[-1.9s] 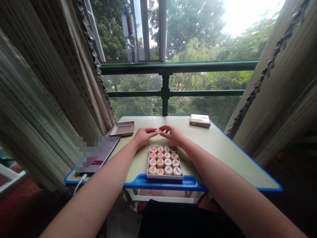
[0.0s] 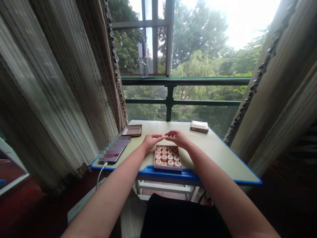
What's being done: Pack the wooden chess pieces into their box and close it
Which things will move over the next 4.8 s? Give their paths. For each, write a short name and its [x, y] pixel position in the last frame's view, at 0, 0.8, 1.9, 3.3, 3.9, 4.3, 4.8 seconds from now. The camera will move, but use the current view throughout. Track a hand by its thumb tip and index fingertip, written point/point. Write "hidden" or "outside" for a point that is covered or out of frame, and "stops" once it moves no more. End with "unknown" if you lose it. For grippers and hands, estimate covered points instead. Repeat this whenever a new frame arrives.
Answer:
left hand: [165, 138]/[164, 135] [162, 157]/[163, 151] [164, 164]/[165, 157] [164, 164]/[164, 160] [164, 165]/[164, 160] [164, 164]/[163, 160] [160, 159]/[162, 156]
right hand: [164, 138]/[165, 136] [165, 157]/[165, 153] [165, 165]/[166, 160] [166, 166]/[165, 163] [166, 167]/[165, 164] [166, 166]/[164, 164] [166, 165]/[165, 159]

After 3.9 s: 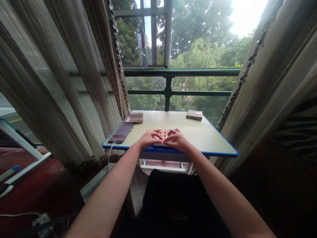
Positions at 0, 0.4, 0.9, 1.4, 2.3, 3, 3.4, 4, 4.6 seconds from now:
printed cardboard box lid: [135, 118] [135, 118] [135, 118] [135, 118] [135, 118] [142, 117] [145, 118] [149, 114] [154, 115]
left hand: [162, 142]/[162, 139] [162, 142]/[162, 140] [159, 138]/[161, 137] [157, 133]/[158, 131] [144, 115]/[146, 112] [139, 119]/[141, 114] [143, 119]/[144, 117] [143, 118]/[142, 112] [150, 117]/[149, 113]
right hand: [164, 143]/[163, 142] [164, 143]/[163, 142] [164, 142]/[163, 139] [164, 147]/[165, 128] [152, 124]/[154, 118] [147, 123]/[147, 121] [151, 122]/[152, 121] [156, 118]/[155, 118] [164, 117]/[161, 112]

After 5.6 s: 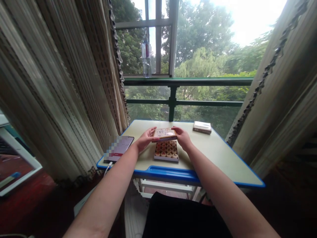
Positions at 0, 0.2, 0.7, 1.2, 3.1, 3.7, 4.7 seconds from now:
printed cardboard box lid: [164, 134] [163, 132] [162, 132] [166, 135] [160, 136] [165, 142] [166, 148]
left hand: [158, 138]/[157, 126] [155, 132]/[156, 127] [153, 130]/[155, 130] [159, 138]/[157, 127] [148, 131]/[153, 127] [157, 129]/[158, 130] [161, 138]/[161, 138]
right hand: [172, 134]/[171, 129] [176, 131]/[172, 126] [173, 129]/[168, 127] [173, 141]/[170, 125] [176, 150]/[172, 131] [173, 155]/[168, 130] [176, 159]/[171, 136]

